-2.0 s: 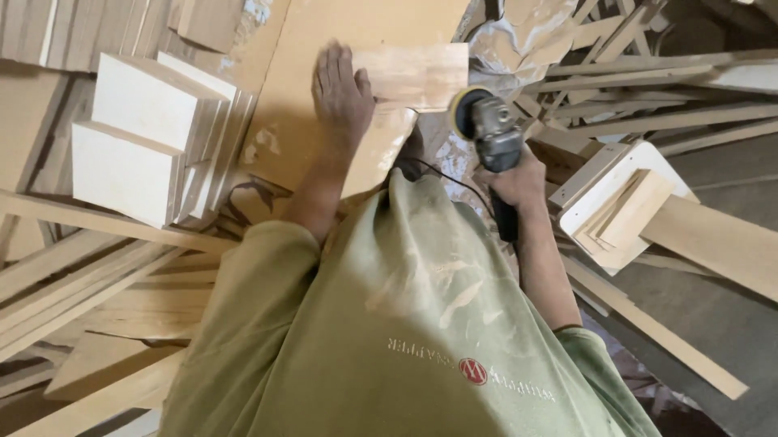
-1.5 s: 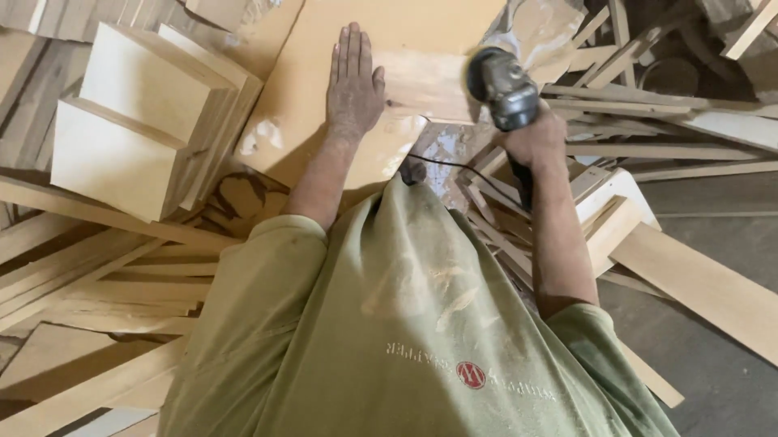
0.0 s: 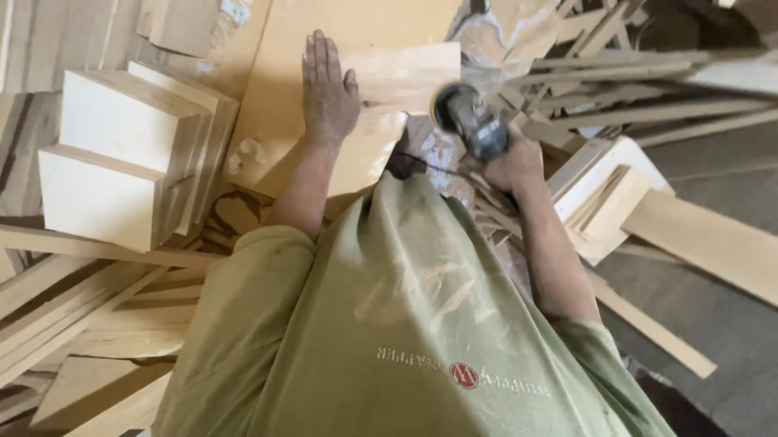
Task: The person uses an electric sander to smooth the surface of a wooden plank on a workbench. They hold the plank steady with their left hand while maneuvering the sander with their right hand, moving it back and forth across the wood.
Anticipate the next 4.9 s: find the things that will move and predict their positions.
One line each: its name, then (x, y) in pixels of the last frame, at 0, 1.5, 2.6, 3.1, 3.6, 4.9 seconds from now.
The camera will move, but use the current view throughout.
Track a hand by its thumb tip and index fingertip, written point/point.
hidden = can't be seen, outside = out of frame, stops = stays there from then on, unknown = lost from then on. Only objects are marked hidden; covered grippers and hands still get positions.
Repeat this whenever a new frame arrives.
electric sander with yellow disc: (479, 129) (528, 162) (439, 116) (447, 85) (431, 113) (430, 130)
left hand: (352, 70)/(326, 37) (415, 63)/(417, 36) (354, 84)/(336, 53) (354, 84)/(338, 53) (354, 82)/(337, 52) (349, 79)/(338, 54)
right hand: (481, 156)/(494, 134) (502, 190)/(509, 181) (453, 146)/(452, 113) (450, 137)/(456, 92) (444, 157)/(452, 118) (438, 164)/(448, 129)

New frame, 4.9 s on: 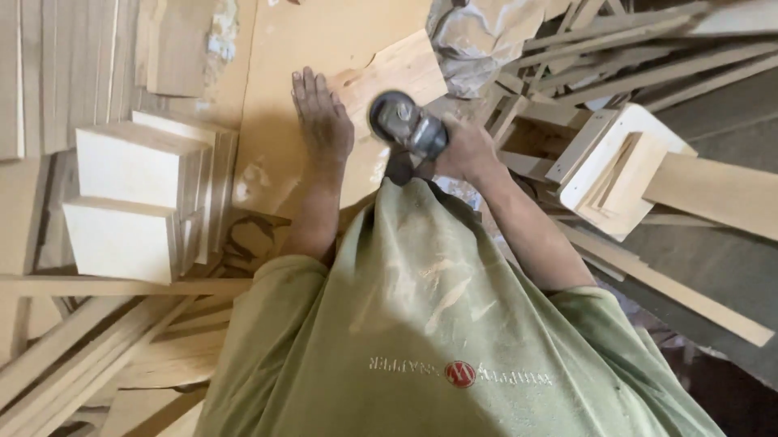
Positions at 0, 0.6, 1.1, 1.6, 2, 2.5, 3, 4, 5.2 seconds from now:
electric sander with yellow disc: (416, 130) (522, 144) (547, 156) (483, 127) (432, 87) (428, 72) (445, 122) (454, 121) (532, 142)
short light wooden plank: (379, 87) (388, 97) (349, 126) (362, 109) (348, 100) (342, 99) (345, 96) (357, 87) (202, 51)
left hand: (332, 94)/(318, 73) (390, 94)/(414, 64) (347, 66)/(298, 59) (328, 98)/(301, 91) (339, 98)/(310, 75) (338, 98)/(311, 75) (339, 98)/(311, 75) (338, 95)/(310, 74) (219, 19)/outside
right hand: (428, 162)/(434, 126) (503, 165)/(509, 154) (527, 171)/(531, 168) (470, 170)/(486, 141) (446, 132)/(448, 90) (441, 117)/(442, 71) (454, 137)/(451, 111) (455, 161)/(464, 121) (520, 152)/(519, 152)

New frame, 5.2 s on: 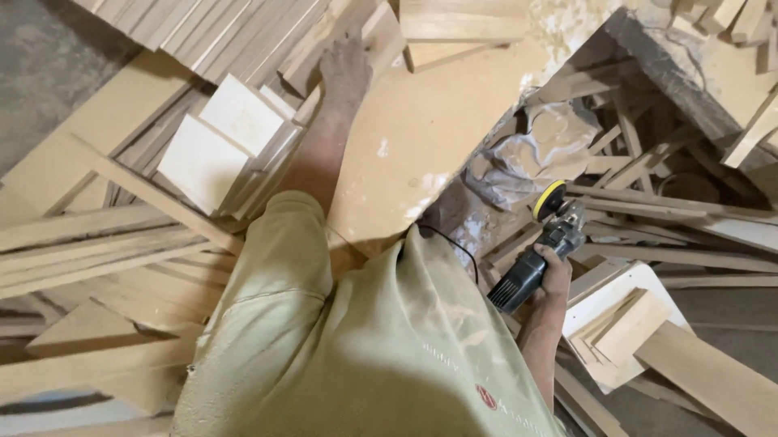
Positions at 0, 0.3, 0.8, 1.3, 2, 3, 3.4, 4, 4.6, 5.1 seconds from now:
electric sander with yellow disc: (550, 243) (555, 235) (554, 239) (553, 246) (548, 236) (531, 211) (520, 175) (508, 236) (534, 246) (522, 194)
short light wooden plank: (362, 58) (323, 31) (315, 78) stops
short light wooden plank: (464, 17) (464, 17) (464, 17) (460, 68) (453, 132) (439, 160) (435, 164) (441, 161) (413, 154) (434, 152)
left hand: (358, 62)/(353, 34) outside outside unknown
right hand: (537, 246)/(536, 248) (536, 245)/(537, 243) (534, 248)/(536, 248) (532, 254)/(535, 253) (528, 241)/(534, 245) (513, 227)/(518, 225) (503, 193)/(507, 191) (488, 255)/(494, 250) (511, 257)/(518, 260) (505, 208)/(511, 204)

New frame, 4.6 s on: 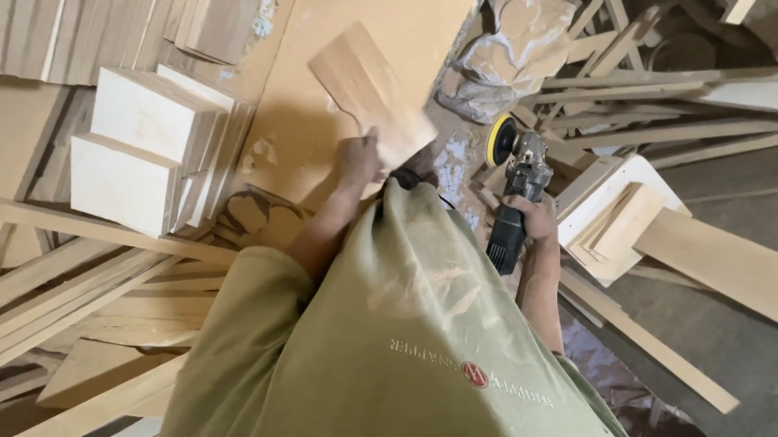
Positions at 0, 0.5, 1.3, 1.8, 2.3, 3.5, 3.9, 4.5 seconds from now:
electric sander with yellow disc: (525, 176) (503, 121) (483, 174) (507, 173) (452, 152) (501, 156) (487, 132) (503, 192)
short light wooden plank: (371, 95) (394, 89) (394, 85) (395, 89) (399, 82) (404, 79) hidden hidden
left hand: (379, 129)/(381, 149) (379, 68)/(358, 33) (373, 69)/(346, 36) (377, 137)/(350, 70) (371, 133)/(350, 65) (400, 86)/(385, 73) unknown
right hand: (502, 194)/(510, 194) (486, 143)/(493, 134) (465, 201)/(472, 193) (486, 200)/(499, 190) (456, 188)/(474, 161) (491, 176)/(491, 164) (479, 152)/(480, 145) (490, 212)/(493, 205)

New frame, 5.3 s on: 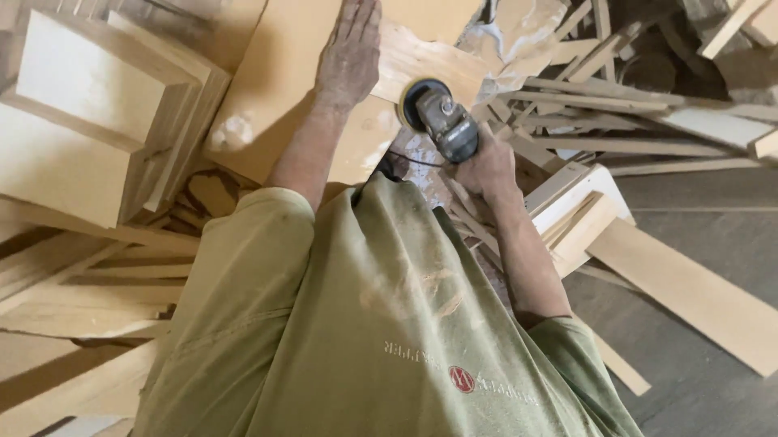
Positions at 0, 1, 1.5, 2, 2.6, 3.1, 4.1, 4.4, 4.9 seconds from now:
electric sander with yellow disc: (447, 126) (483, 97) (473, 117) (507, 127) (494, 170) (509, 182) (496, 176) (503, 176) (482, 157)
short light wooden plank: (413, 67) (411, 69) (416, 69) (416, 69) (413, 68) (380, 65) (388, 92) stops
left hand: (380, 44)/(379, 1) (379, 43)/(379, 1) (381, 46)/(381, 2) (370, 35)/outside (373, 34)/outside (360, 123)/(345, 129) outside outside outside
right hand: (457, 159)/(470, 132) (472, 137)/(496, 102) (468, 153)/(488, 120) (504, 156)/(517, 141) (486, 204)/(504, 184) (483, 203)/(497, 195) (475, 197)/(487, 187) (481, 196)/(492, 183) (458, 188)/(469, 174)

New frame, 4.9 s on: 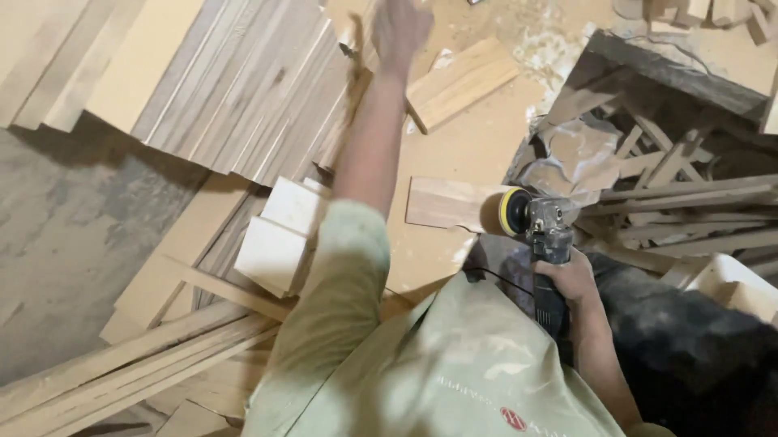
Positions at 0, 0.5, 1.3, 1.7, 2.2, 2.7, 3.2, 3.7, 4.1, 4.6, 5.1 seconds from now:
electric sander with yellow disc: (548, 237) (532, 244) (536, 254) (538, 251) (537, 251) (538, 252) (541, 253) (506, 236) (491, 230) (515, 202) (526, 191)
left hand: (416, 35)/outside (448, 172)/(434, 145) (448, 217)/(437, 192) (446, 216)/(436, 192) (446, 217)/(436, 193) (447, 218)/(436, 193) (442, 226)/(426, 205) (429, 215)/(410, 194) stops
right hand: (532, 264)/(542, 255) (516, 272)/(531, 262) (517, 283)/(532, 274) (518, 282)/(533, 273) (520, 281)/(535, 274) (520, 282)/(535, 276) (523, 284)/(540, 275) (503, 267)/(520, 254) (489, 260)/(508, 240) (507, 227)/(527, 212) (529, 221)/(537, 206)

